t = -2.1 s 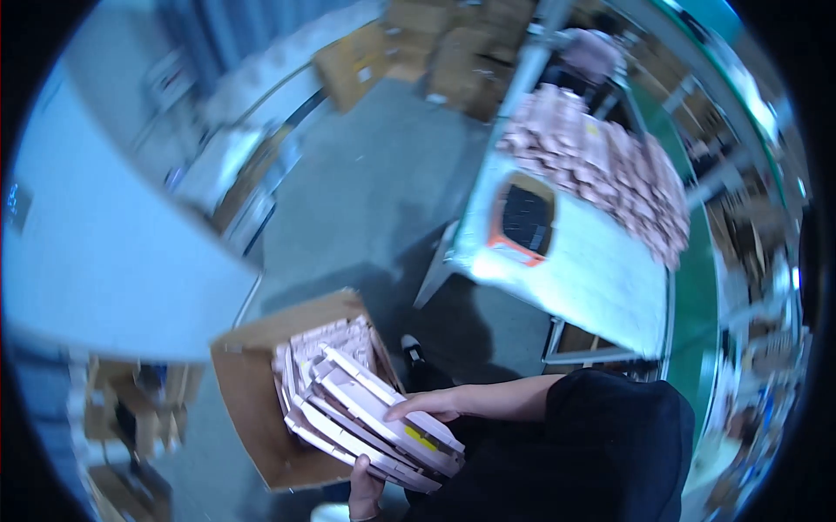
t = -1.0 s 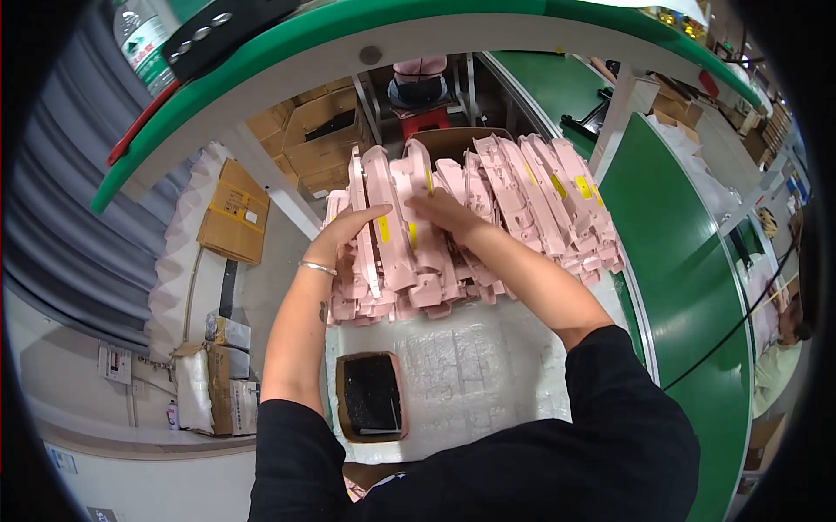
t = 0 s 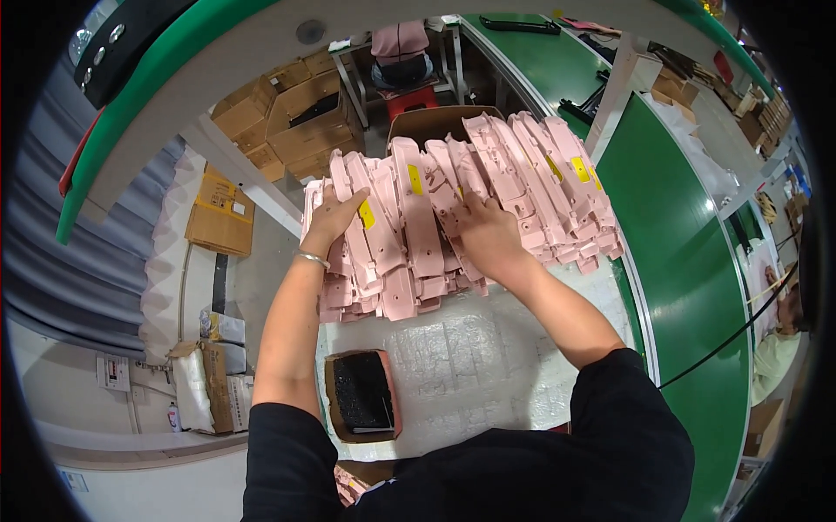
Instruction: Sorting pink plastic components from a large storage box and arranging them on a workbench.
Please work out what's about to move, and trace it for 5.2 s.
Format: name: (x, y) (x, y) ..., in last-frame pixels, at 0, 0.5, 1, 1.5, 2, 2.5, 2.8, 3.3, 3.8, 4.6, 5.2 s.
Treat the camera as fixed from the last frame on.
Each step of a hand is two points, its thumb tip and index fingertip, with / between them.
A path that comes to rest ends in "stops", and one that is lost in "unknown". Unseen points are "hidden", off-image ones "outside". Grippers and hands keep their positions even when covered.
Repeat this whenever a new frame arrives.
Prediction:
bundle of pink plastic parts: (395, 226) (387, 225) (381, 213) (378, 218) (379, 213) (379, 207) hidden hidden hidden hidden hidden
bundle of pink plastic parts: hidden hidden hidden hidden hidden hidden hidden hidden hidden (367, 459) (384, 473)
left hand: (368, 191)/(328, 185) (354, 200)/(327, 200) (366, 222)/(331, 214) (357, 329)/(338, 288) (345, 295)/(338, 248) (332, 290)/(314, 254) (338, 456)/(319, 445) outside (356, 486)/(345, 490) (390, 463)/(391, 464) (386, 477)/(388, 474)
right hand: (471, 233)/(463, 218) (405, 307)/(382, 251) (382, 287)/(375, 242) (351, 243)/(345, 201) (351, 245)/(348, 201) (352, 247)/(342, 206) (355, 420)/(332, 405) (384, 494)/(373, 490) (357, 449)/(339, 443) (362, 452)/(345, 449) (376, 473)/(379, 467)

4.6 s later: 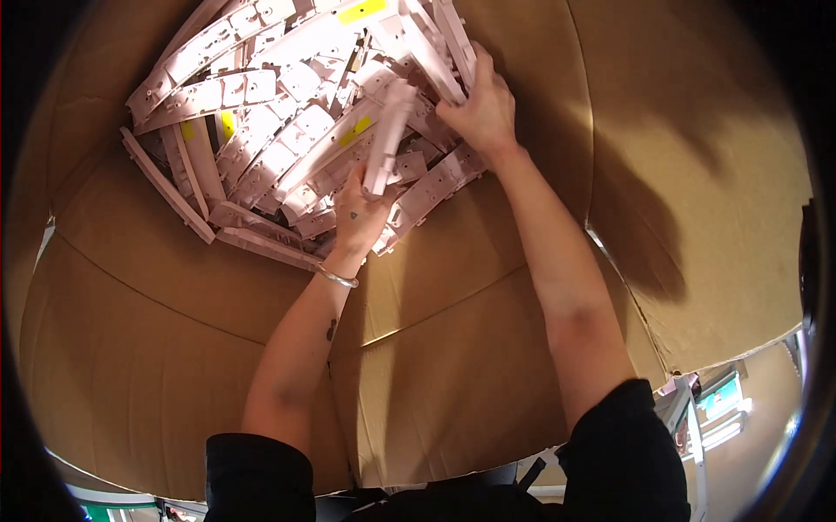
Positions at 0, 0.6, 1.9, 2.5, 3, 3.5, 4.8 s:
bundle of pink plastic parts: (411, 98) (369, 179) (432, 184) (427, 222) (391, 159) (392, 169) (272, 136)
left hand: (387, 183)/(376, 169) (363, 204)/(348, 169) (433, 195)/(428, 166) (416, 236)/(415, 195) (374, 173)/(375, 123) (389, 174)/(378, 127) (270, 177)/(280, 152)
right hand: (445, 98)/(476, 49) (379, 161)/(383, 146) (443, 179)/(447, 189) (422, 228)/(410, 218) (385, 161)/(373, 150) (405, 160)/(386, 150) (287, 158)/(298, 110)

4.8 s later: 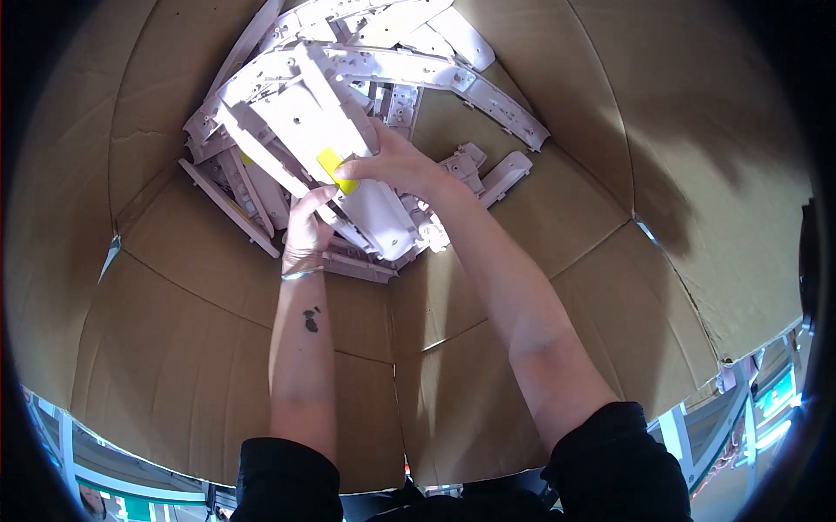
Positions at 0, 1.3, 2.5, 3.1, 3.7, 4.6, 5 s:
bundle of pink plastic parts: (327, 154) (390, 99) outside (680, 461) (676, 435) (691, 427) hidden
left hand: (329, 191)/(337, 168) (398, 127)/(373, 109) outside (673, 514)/(673, 505) (669, 491)/(686, 479) outside outside
right hand: (343, 172)/(348, 128) (405, 116)/(403, 75) unknown

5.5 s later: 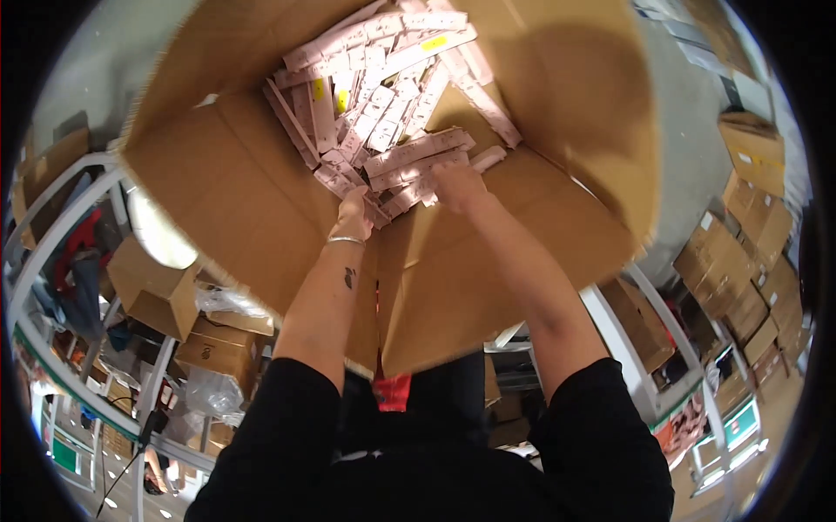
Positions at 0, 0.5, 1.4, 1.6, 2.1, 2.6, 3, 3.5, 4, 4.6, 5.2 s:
bundle of pink plastic parts: hidden hidden (342, 183) (344, 184) (413, 156) (416, 176) (455, 168) (444, 179) (443, 172) (431, 120) (430, 98)
left hand: (368, 180)/(365, 194) (365, 178)/(331, 191) (362, 185)/(332, 187) (363, 188)/(335, 188) (407, 159)/(408, 133) (408, 181)/(410, 153) (463, 170)/(451, 147) (447, 188)/(441, 155) (449, 170)/(437, 147) (418, 113)/(416, 108) (415, 96)/(426, 102)
right hand: (441, 185)/(442, 174) (432, 141)/(425, 131) (426, 184)/(421, 175) (444, 164)/(441, 157) (424, 203)/(428, 192) (396, 191)/(408, 192) (460, 174)/(467, 173) (440, 185)/(440, 181) (443, 178)/(442, 176) (431, 129)/(452, 121) (435, 110)/(463, 95)

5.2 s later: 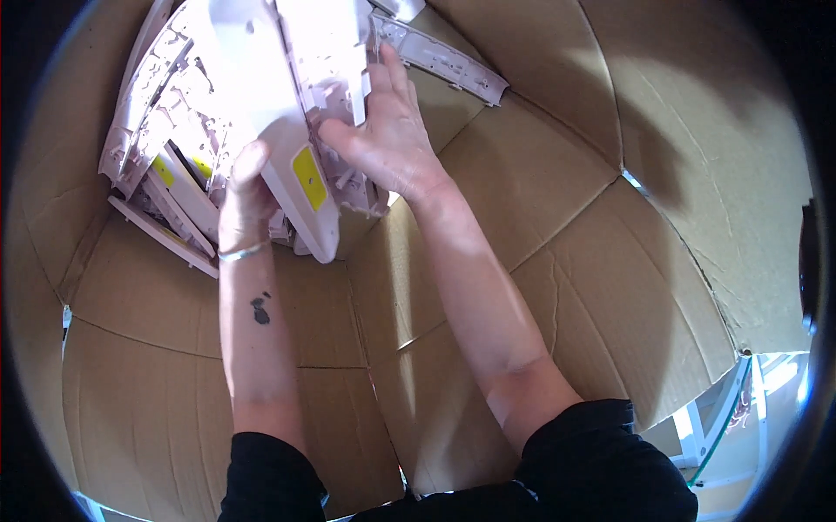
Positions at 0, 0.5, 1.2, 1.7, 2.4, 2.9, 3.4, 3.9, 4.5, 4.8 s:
bundle of pink plastic parts: (307, 111) (376, 121) (319, 99) (326, 139) hidden outside (647, 475) (639, 458) (640, 434) (637, 440)
left hand: (259, 147)/(308, 113) (376, 153)/(352, 111) (279, 113)/(317, 91) (283, 153)/(297, 107) unknown
right hand: (324, 128)/(372, 65) (384, 143)/(377, 123) (328, 95)/(358, 55) (346, 111)/(356, 75) unknown

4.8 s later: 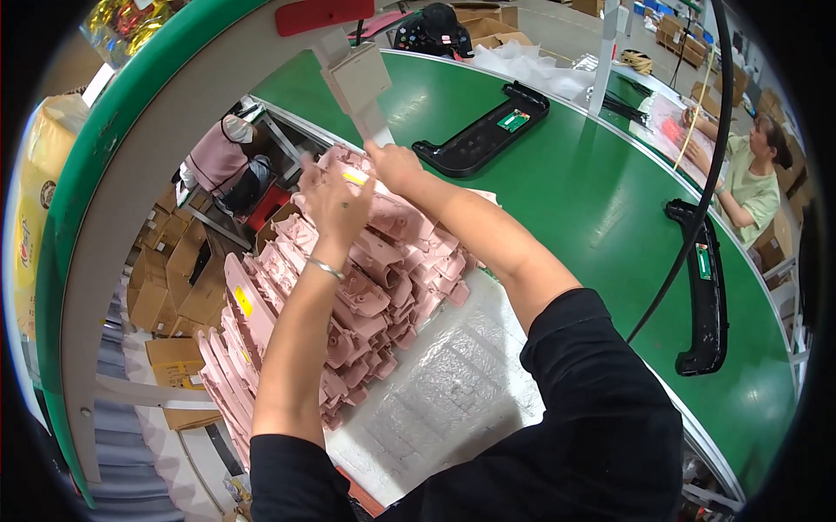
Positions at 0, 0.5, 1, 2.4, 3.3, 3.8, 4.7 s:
bundle of pink plastic parts: (381, 202) (414, 200) (422, 208) (443, 214) (484, 241) (500, 278) (459, 373)
left hand: (370, 182)/(325, 153) (409, 202)/(411, 176) (402, 201)/(407, 183) (440, 231)/(432, 217) (488, 258)/(480, 255) (495, 269)/(497, 269) (456, 390)/(456, 366)
right hand: (369, 166)/(377, 158) (433, 184)/(430, 193) (461, 191)/(454, 167) (424, 183)/(433, 178) (470, 203)/(474, 205) (493, 247)/(499, 244) (465, 401)/(468, 362)

